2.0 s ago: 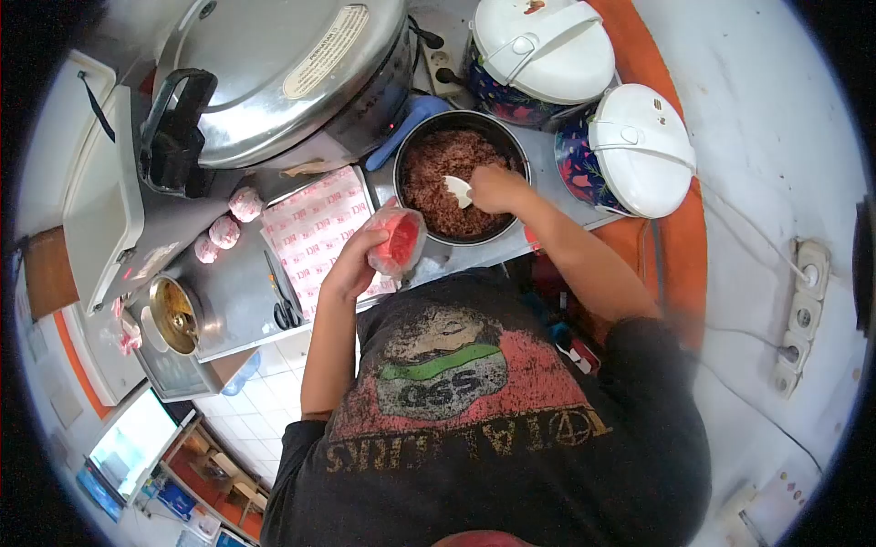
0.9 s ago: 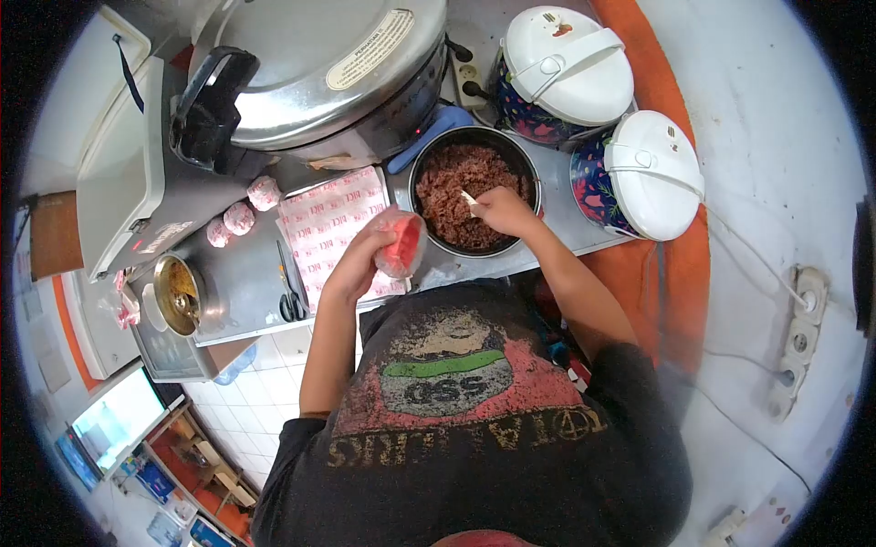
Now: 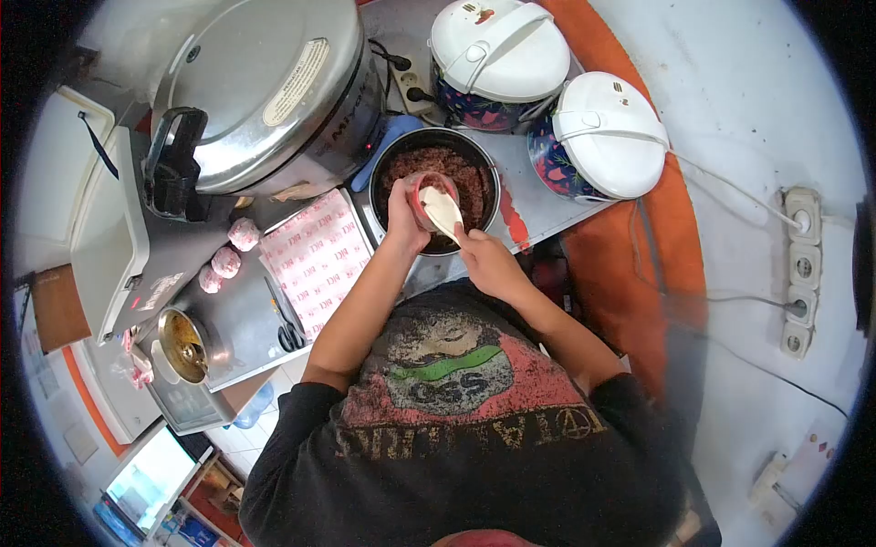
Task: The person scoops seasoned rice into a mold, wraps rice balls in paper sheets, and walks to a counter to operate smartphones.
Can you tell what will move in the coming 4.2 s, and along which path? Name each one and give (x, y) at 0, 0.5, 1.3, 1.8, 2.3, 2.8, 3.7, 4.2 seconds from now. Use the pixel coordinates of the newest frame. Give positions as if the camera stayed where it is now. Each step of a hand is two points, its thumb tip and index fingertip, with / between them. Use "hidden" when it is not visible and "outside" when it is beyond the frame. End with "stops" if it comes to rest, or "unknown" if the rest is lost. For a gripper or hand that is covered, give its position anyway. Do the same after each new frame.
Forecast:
white rice paddle: (443, 215) (454, 183) (435, 176) (448, 204) (447, 204) (452, 190) (356, 216) (356, 216)
red plastic rice mold: (431, 198) (361, 204) (373, 200) (430, 196) (427, 195) (410, 187) (304, 287) (294, 272)
left hand: (412, 182)/(438, 176) (327, 200)/(355, 178) (349, 197)/(357, 176) (414, 181)/(439, 170) (415, 192)/(424, 169) (380, 193)/(407, 163) (319, 310)/(288, 264) (289, 272)/(282, 245)
right hand: (466, 253)/(457, 224) (471, 196)/(474, 197) (454, 191)/(452, 202) (459, 248)/(454, 217) (450, 243)/(449, 217) (465, 233)/(458, 212) (310, 295)/(306, 267) (298, 286)/(308, 247)

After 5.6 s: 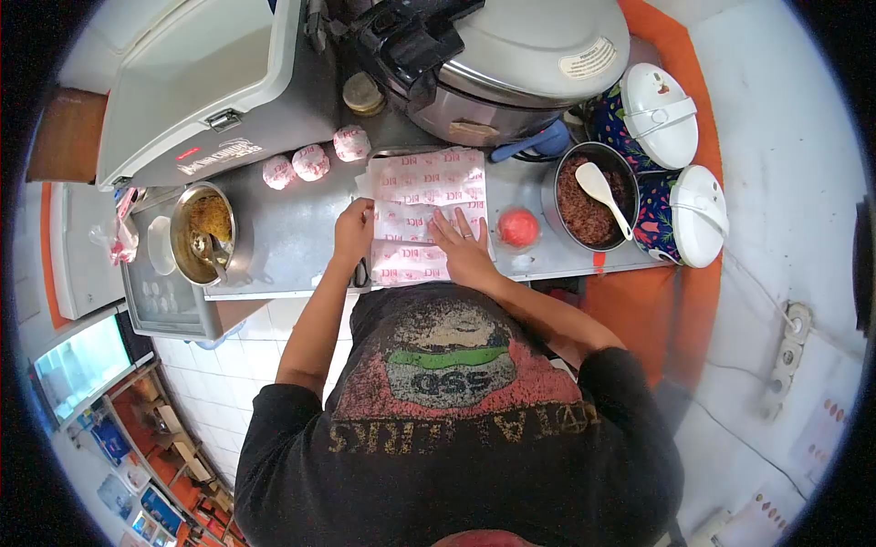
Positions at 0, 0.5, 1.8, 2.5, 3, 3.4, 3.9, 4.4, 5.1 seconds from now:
pink printed paper rice wrapper: (422, 232) (424, 239) (425, 228) (426, 224) (416, 227) (375, 226) (258, 208) (267, 172) (246, 176)
left hand: (374, 217)/(378, 206) (385, 238)/(403, 250) (400, 236)/(401, 225) (404, 223)/(405, 222) (406, 252)/(408, 231) (379, 241)/(379, 225) (257, 205)/(255, 199) (275, 178)/(255, 177) (318, 185)/(277, 156)
right hand: (455, 256)/(434, 225) (441, 264)/(431, 239) (449, 226)/(445, 215) (447, 205)/(445, 203) (408, 227)/(428, 208) (365, 220)/(375, 194) (294, 180)/(296, 151) (311, 169)/(328, 143) (391, 177)/(405, 157)

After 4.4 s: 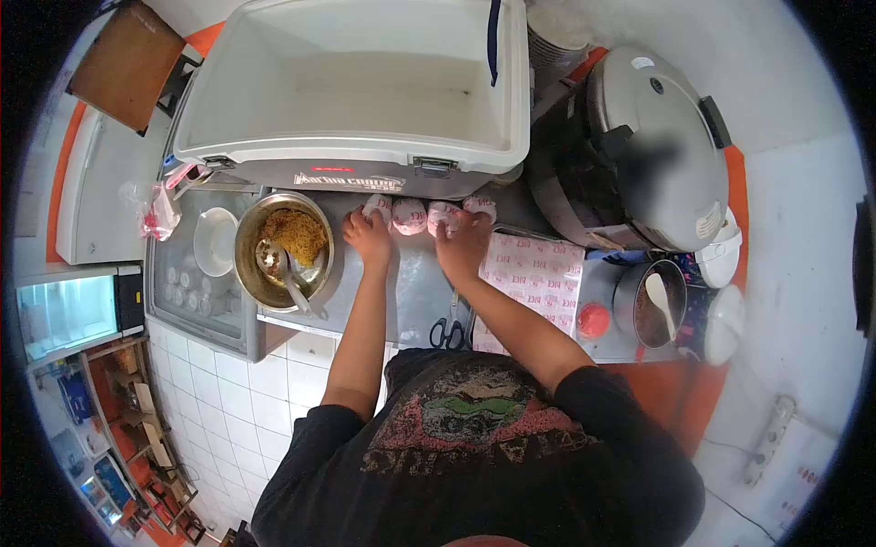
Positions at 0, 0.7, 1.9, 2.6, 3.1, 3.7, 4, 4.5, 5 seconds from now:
white rice paddle: (660, 298) (660, 298) (656, 289) (661, 289) (662, 287) (648, 294) (668, 305) (662, 320) (669, 307)
red plastic rice mold: (593, 321) (593, 321) (622, 291) (621, 296) (622, 292) (620, 294) (642, 285) (653, 304) (645, 281)
pink printed paper rice wrapper: (376, 209) (376, 214) (395, 219) stops
left hand: (381, 217)/(356, 208) (444, 246)/(418, 206) (645, 292)/(635, 280) (648, 297)/(635, 281) (647, 293)/(635, 278) (645, 296)/(636, 283) (662, 301)/(653, 274) (669, 297)/(672, 300) (658, 276)/(665, 270)
right hand: (441, 228)/(468, 209) (521, 261)/(536, 246) (659, 298)/(658, 299) (662, 302)/(658, 302) (663, 299)/(664, 298) (645, 301)/(643, 306) (665, 315)/(659, 318) (654, 349)/(657, 332) (673, 322)/(667, 320)

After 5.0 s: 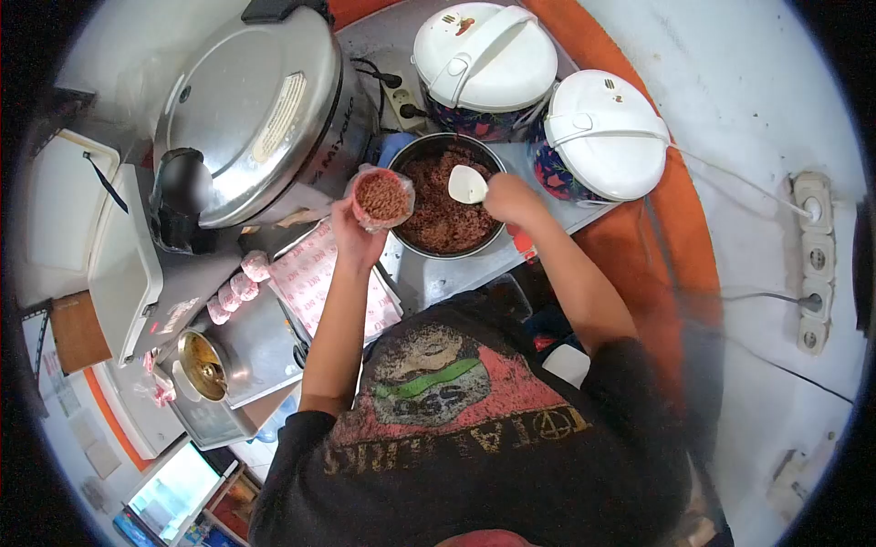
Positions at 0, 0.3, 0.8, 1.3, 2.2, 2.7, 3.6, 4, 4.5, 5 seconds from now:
white rice paddle: (469, 186) (435, 183) (429, 183) (452, 192) (470, 192) (461, 205) (447, 187) stops
red plastic rice mold: (382, 198) (370, 205) (372, 206) (418, 189) (429, 188) (427, 196) (350, 238) (324, 295) (318, 301) (353, 273)
left hand: (351, 197)/(377, 174) (339, 201)/(366, 179) (340, 201)/(369, 182) (416, 187)/(412, 170) (403, 190)/(423, 166) (406, 199)/(418, 175) (322, 241)/(345, 214) (340, 307)/(311, 282) (312, 323)/(295, 294) (302, 283)/(292, 266)
right hand: (491, 198)/(492, 198) (445, 190)/(450, 188) (440, 193)/(446, 197) (462, 233)/(461, 212) (477, 237)/(477, 214) (469, 243)/(471, 221) (470, 205)/(478, 191) (427, 222)/(423, 208) (325, 310)/(311, 297) (348, 290)/(342, 255)

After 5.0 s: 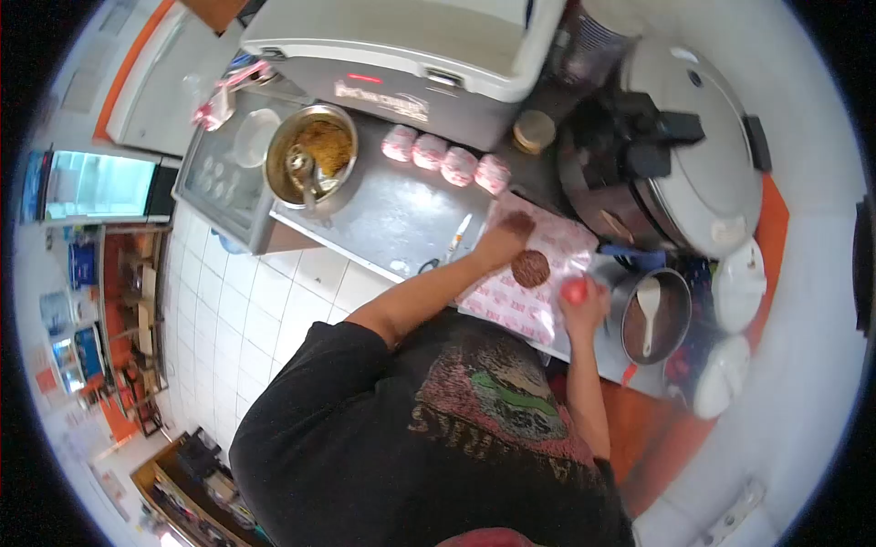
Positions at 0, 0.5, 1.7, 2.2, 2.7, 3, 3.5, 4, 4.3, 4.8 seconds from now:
red plastic rice mold: (576, 291) hidden (587, 315) stops
pink printed paper rice wrapper: (527, 269) (528, 265) (510, 292) (529, 282) (531, 264) (527, 266) (527, 269) (531, 267) (517, 269) (485, 223)
left hand: (520, 239)/(528, 219) (534, 239)/(540, 228) (489, 290)/(478, 280) (525, 286)/(531, 277) (521, 251)/(524, 241) (515, 248)/(516, 243) (501, 270)/(511, 259) (517, 262)/(519, 259) (504, 283)/(510, 272) (465, 247)/(470, 221)
right hand: (558, 295)/(585, 273) (568, 250)/(575, 226) (520, 309)/(535, 280) (538, 287)/(540, 278) (565, 273)/(563, 267) (557, 271)/(558, 266) (552, 296)/(554, 277) (564, 262)/(567, 258) (521, 265)/(547, 263) (465, 225)/(490, 203)

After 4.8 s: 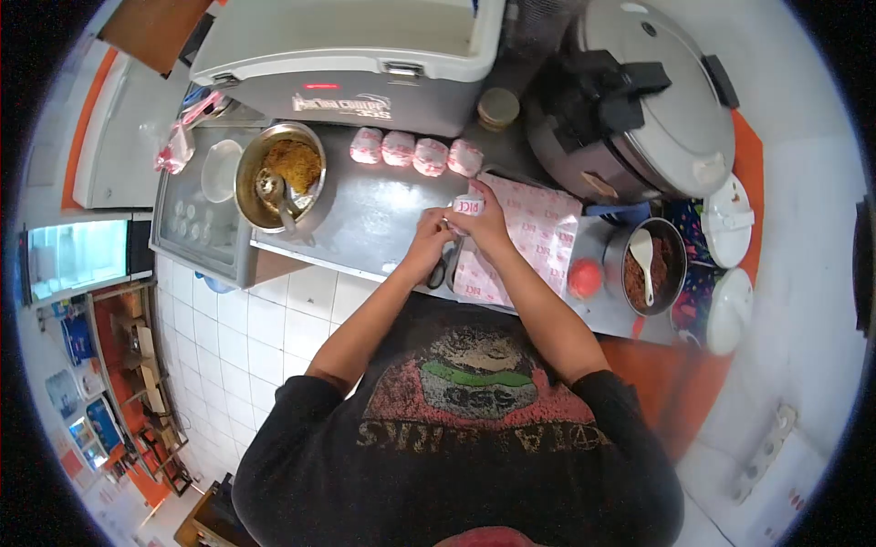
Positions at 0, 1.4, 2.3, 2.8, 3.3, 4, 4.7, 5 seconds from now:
white rice paddle: (643, 257) (643, 257) (643, 257) (643, 257) (643, 257) (643, 257) (682, 251) (730, 257)
black pot of red rice: (647, 267) (647, 267) (647, 267) (647, 267) (647, 267) (647, 267) (689, 258) (737, 268)
steel bowl of yellow food: (281, 176) (281, 176) (273, 186) (281, 200) (341, 212) (604, 268) (595, 277) (612, 287)
floral rice cooker with white lid: (714, 223) (714, 223) (714, 223) (714, 223) (747, 224) (774, 250) stops
pink printed paper rice wrapper: (467, 208) (342, 146) stops
left hand: (453, 236)/(452, 209) (333, 153)/(342, 150) (275, 226)/(284, 221) (277, 255)/(284, 250) (305, 288)/(314, 283) (584, 286)/(588, 272) (566, 291)/(569, 284) (579, 294)/(579, 291)
right hand: (449, 213)/(469, 186) (455, 210)/(455, 204) (495, 234)/(492, 226) (709, 233)/(737, 229) (731, 206)/(750, 201) (666, 305)/(662, 309) (698, 294)/(694, 296) (737, 312)/(735, 306)

